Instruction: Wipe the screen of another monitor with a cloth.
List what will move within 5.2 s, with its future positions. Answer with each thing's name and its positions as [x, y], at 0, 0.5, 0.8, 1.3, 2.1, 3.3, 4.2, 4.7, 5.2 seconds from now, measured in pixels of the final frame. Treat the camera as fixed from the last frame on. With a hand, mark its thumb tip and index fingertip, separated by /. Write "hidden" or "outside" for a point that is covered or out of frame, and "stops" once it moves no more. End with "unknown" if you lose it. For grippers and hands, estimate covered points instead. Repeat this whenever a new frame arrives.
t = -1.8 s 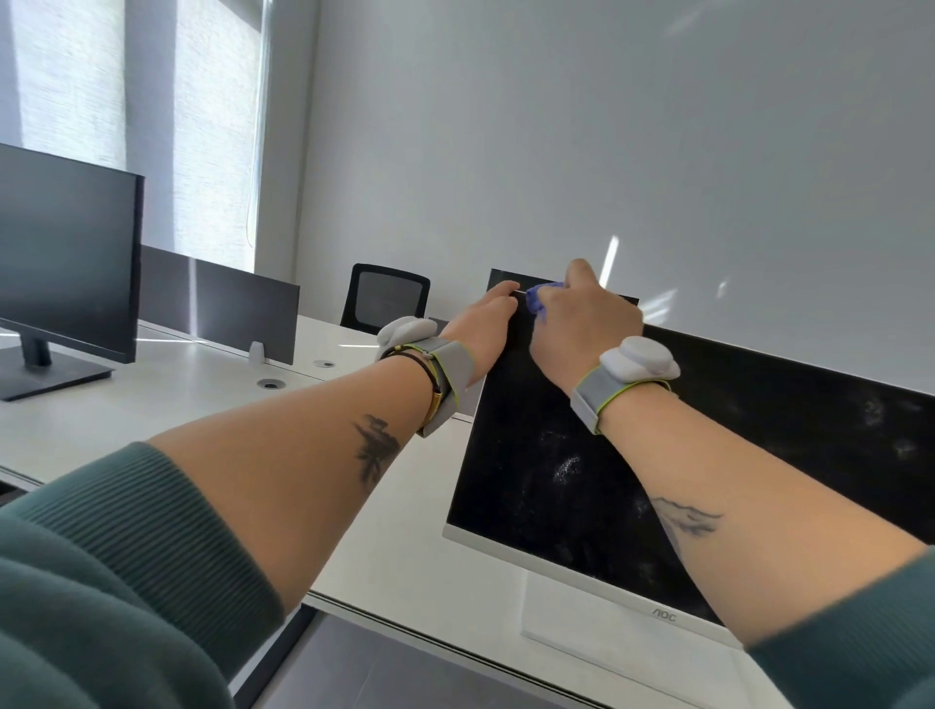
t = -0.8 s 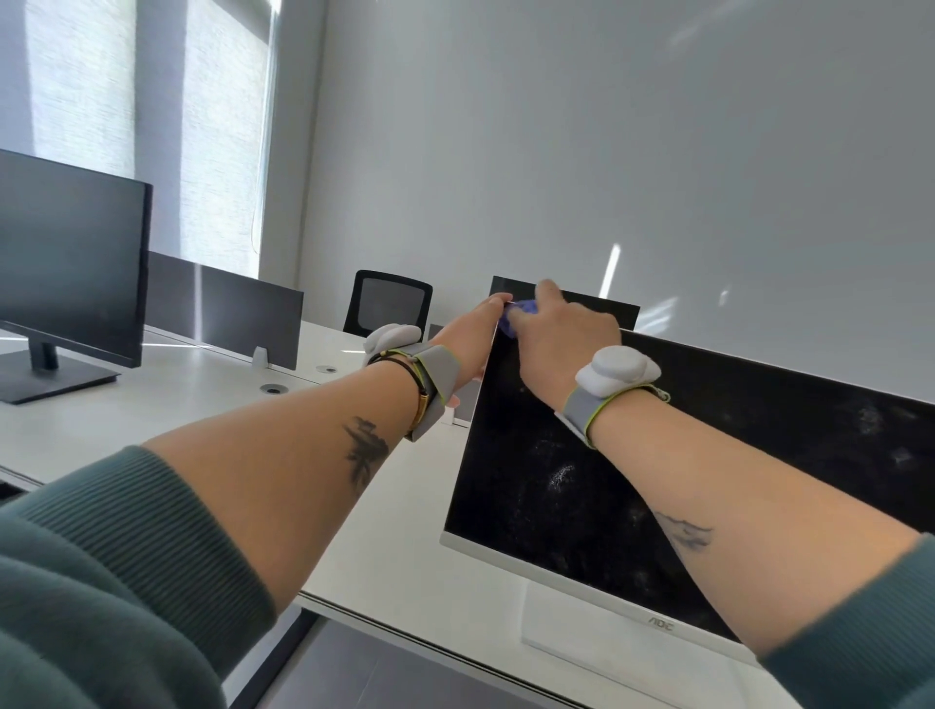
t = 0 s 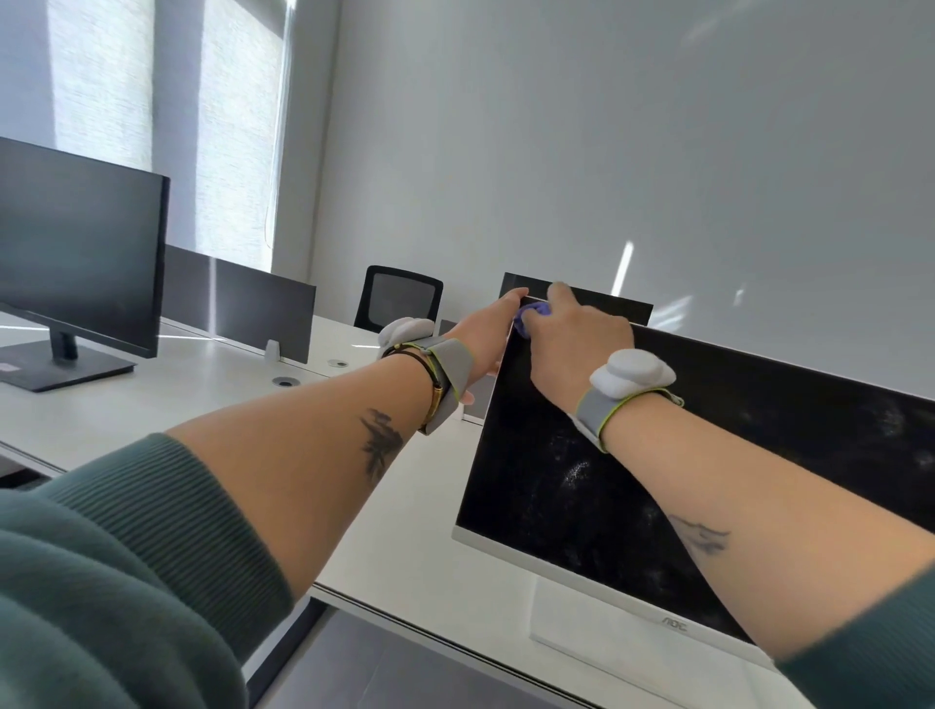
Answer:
blue cleaning cloth: [530, 314] [517, 339] [513, 354] [513, 351] [526, 323] [509, 354] [502, 371] [498, 381] [489, 413]
left hand: [517, 291]/[527, 303] [509, 297]/[516, 301] [511, 297]/[517, 306] [509, 300]/[525, 296] [510, 314]/[520, 297] [513, 297]/[507, 318] [504, 310]/[510, 300] [507, 297]/[503, 338] [487, 337]/[494, 350]
right hand: [545, 333]/[538, 321] [540, 359]/[532, 344] [535, 382]/[529, 369] [535, 390]/[532, 374] [541, 346]/[539, 330] [525, 380]/[522, 368] [501, 388]/[504, 375] [503, 396]/[507, 384] [502, 434]/[498, 418]

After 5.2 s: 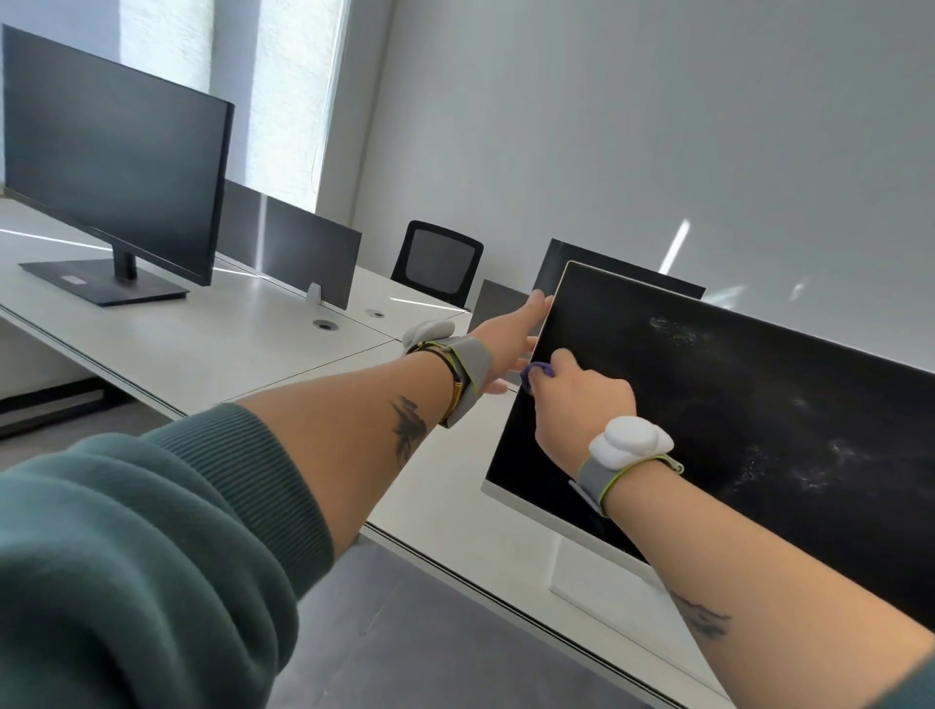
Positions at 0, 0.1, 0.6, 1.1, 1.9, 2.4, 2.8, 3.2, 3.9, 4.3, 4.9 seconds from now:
blue cleaning cloth: [536, 371] [553, 353] [535, 376] [531, 382] hidden hidden hidden hidden hidden [494, 484] [514, 505]
left hand: [545, 294]/[546, 310] [542, 308]/[543, 323] [542, 321]/[530, 359] [538, 336]/[532, 362] [517, 366]/[512, 387] [514, 388]/[517, 414] [517, 391]/[516, 411] [517, 393]/[522, 419] [509, 396]/[514, 420] [515, 397]/[511, 423] [522, 398]/[519, 413]
right hand: [547, 394]/[543, 378] [564, 378]/[561, 363] [548, 393]/[543, 374] [538, 412]/[540, 387] [532, 466]/[531, 445] [526, 454]/[532, 431] [518, 508]/[520, 484] [525, 529]/[525, 507] [529, 515]/[522, 498] [501, 514]/[496, 479] [511, 542]/[513, 473]

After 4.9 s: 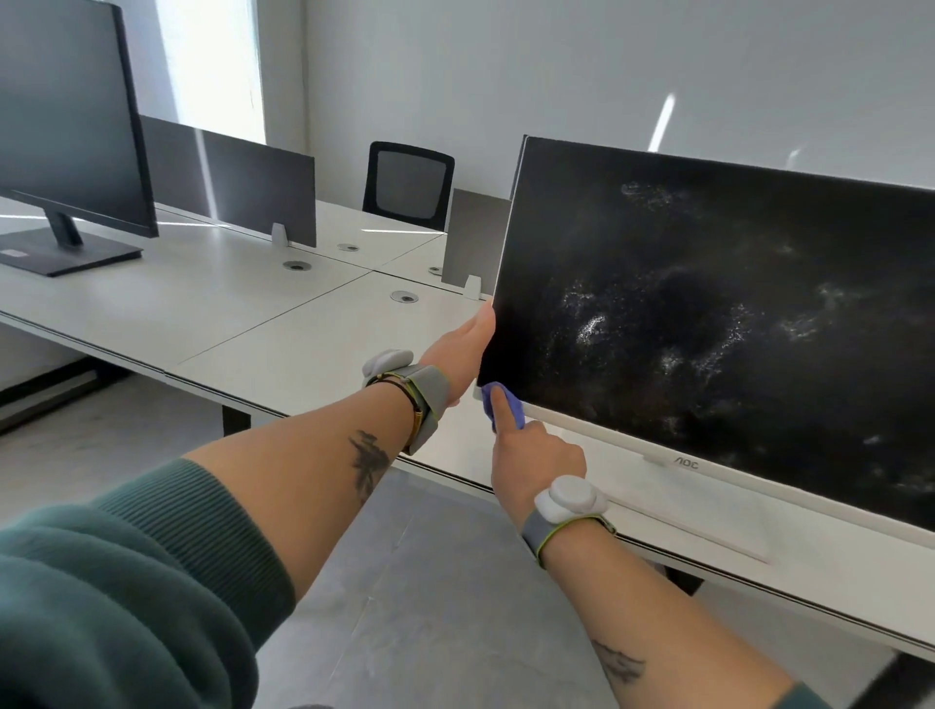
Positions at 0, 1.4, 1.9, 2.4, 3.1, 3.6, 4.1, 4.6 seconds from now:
blue cleaning cloth: [504, 405] [583, 193] [663, 176] [641, 173] [599, 154] [633, 161] [566, 171] [580, 172]
left hand: [496, 295]/[499, 315] [526, 234]/[531, 273] [585, 111]/[614, 134] [576, 115]/[605, 134] [558, 67]/[585, 126] [562, 90]/[580, 136] [579, 80]/[577, 138] [575, 92]/[575, 135]
right hand: [506, 439]/[500, 375] [586, 236]/[598, 153] [660, 218]/[686, 122] [638, 205]/[649, 122] [591, 188]/[606, 102] [631, 188]/[646, 111] [551, 210]/[573, 130] [562, 214]/[594, 129]

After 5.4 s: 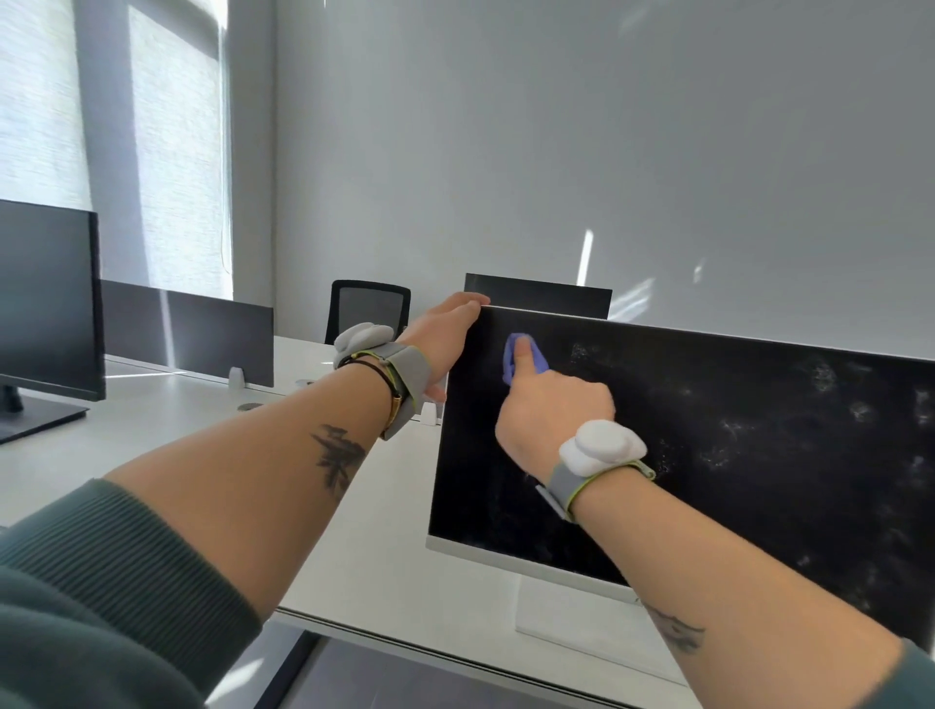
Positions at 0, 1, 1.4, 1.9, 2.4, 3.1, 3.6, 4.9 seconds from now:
blue cleaning cloth: [522, 358] [494, 385] [526, 390] [537, 374] [525, 368] [549, 375] [537, 362] [464, 388]
left hand: [467, 304]/[490, 301] [462, 316]/[487, 302] [461, 338]/[482, 303] [467, 347]/[486, 299] [460, 333]/[482, 304] [472, 341]/[485, 304] [481, 349]/[491, 303] [458, 328]/[478, 310]
right hand: [523, 390]/[529, 318] [497, 415]/[502, 354] [528, 427]/[538, 356] [533, 416]/[545, 345] [519, 411]/[532, 339] [552, 409]/[552, 343] [539, 400]/[542, 330] [468, 420]/[458, 353]

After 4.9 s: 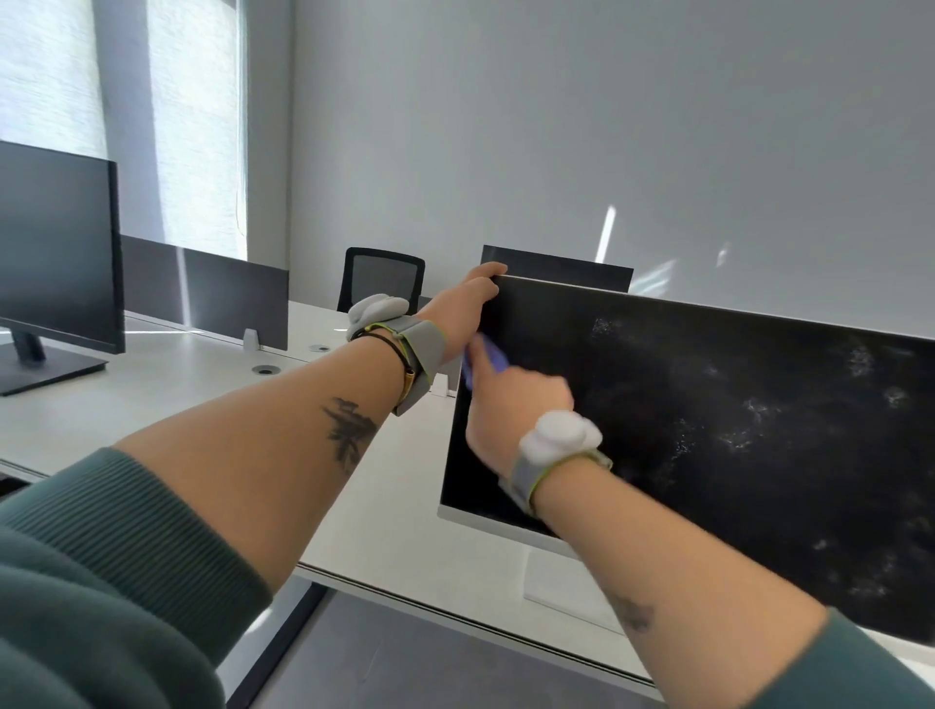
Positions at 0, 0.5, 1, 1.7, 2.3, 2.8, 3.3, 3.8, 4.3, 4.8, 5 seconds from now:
blue cleaning cloth: [485, 358] [467, 398] [532, 392] [527, 379] [461, 452] [454, 480] [462, 452] [461, 503] [464, 518] [452, 532] [503, 542]
left hand: [483, 296]/[504, 279] [486, 290]/[507, 271] [483, 303]/[502, 272] [491, 312]/[506, 268] [486, 302]/[505, 270] [482, 312]/[502, 276] [480, 320]/[499, 276] [467, 339]/[477, 350] [443, 464]/[467, 477] [442, 469]/[461, 494] [439, 469]/[462, 480]
right hand: [488, 391]/[480, 322] [474, 428]/[460, 366] [541, 432]/[539, 355] [531, 416]/[540, 341] [469, 487]/[461, 415] [462, 514]/[458, 444] [468, 490]/[468, 416] [472, 539]/[464, 466] [469, 547]/[447, 483] [455, 556]/[433, 510] [520, 561]/[499, 497]

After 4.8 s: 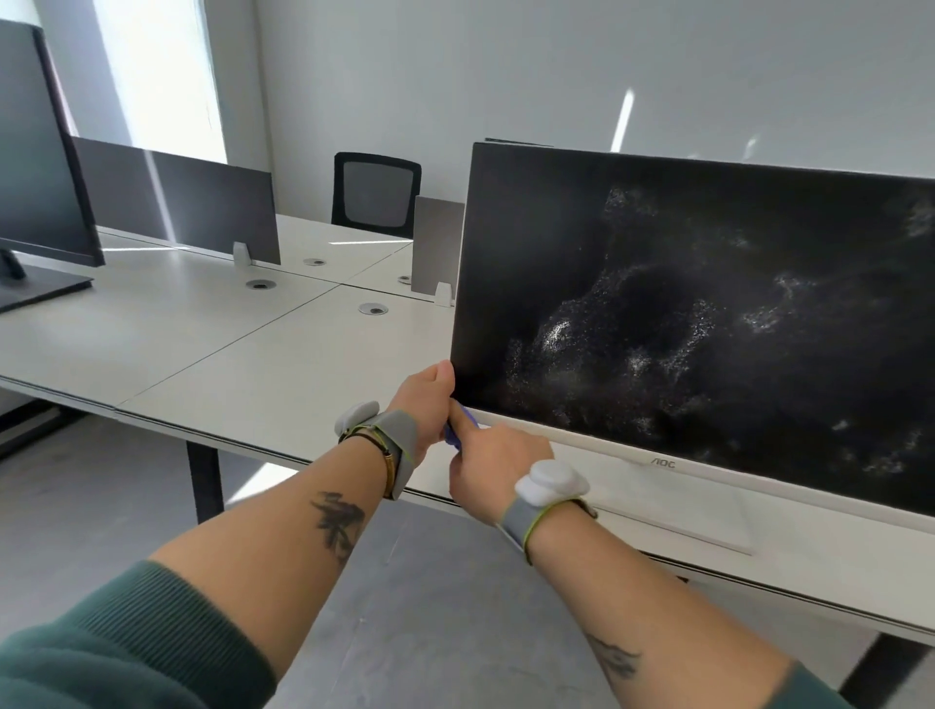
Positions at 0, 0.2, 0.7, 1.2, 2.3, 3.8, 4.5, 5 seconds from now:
blue cleaning cloth: [459, 427] [511, 435] [546, 457] [530, 401] [514, 340] [544, 439] [577, 453] [651, 467]
left hand: [446, 368]/[467, 393] [444, 369]/[468, 378] [445, 368]/[470, 379] [443, 363]/[467, 377] [454, 354]/[471, 371] [446, 355]/[469, 369] [448, 355]/[471, 368] [460, 379]/[461, 381]
right hand: [463, 449]/[438, 406] [529, 452]/[506, 391] [551, 482]/[545, 422] [530, 425]/[525, 412] [521, 384]/[523, 302] [541, 462]/[547, 414] [573, 495]/[598, 424] [642, 497]/[668, 439]

